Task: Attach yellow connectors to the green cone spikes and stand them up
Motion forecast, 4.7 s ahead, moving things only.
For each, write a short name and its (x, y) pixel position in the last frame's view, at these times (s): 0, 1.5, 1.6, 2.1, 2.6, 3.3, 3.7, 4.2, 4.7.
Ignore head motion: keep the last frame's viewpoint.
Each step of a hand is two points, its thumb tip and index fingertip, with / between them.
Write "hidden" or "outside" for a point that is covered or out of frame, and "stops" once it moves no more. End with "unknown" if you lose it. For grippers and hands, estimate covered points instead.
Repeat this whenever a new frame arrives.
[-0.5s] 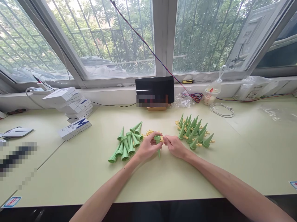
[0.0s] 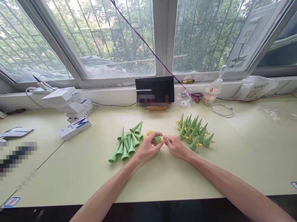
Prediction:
green cone spike with yellow connector: (158, 142) (158, 141) (157, 141) (156, 138) (161, 139) (165, 139) (170, 140) (173, 139) (175, 140)
left hand: (163, 142)/(163, 137) (163, 140)/(162, 136) (162, 138)/(160, 135) (159, 135)/(158, 135) (161, 135)/(162, 139) (162, 137)/(162, 139) (159, 134)/(158, 138) stops
right hand: (164, 137)/(169, 145) (164, 134)/(168, 145) (164, 136)/(166, 145) (161, 143)/(158, 139) (165, 140)/(162, 139) (168, 134)/(168, 136) (170, 132)/(173, 138) (174, 129)/(175, 135) (176, 129)/(177, 136)

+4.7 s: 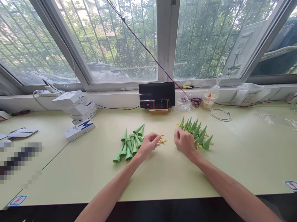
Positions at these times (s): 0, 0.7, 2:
green cone spike with yellow connector: (177, 142) (177, 143) (184, 141)
right hand: (177, 131)/(178, 138) (178, 131)/(177, 136) (164, 143)/(166, 147)

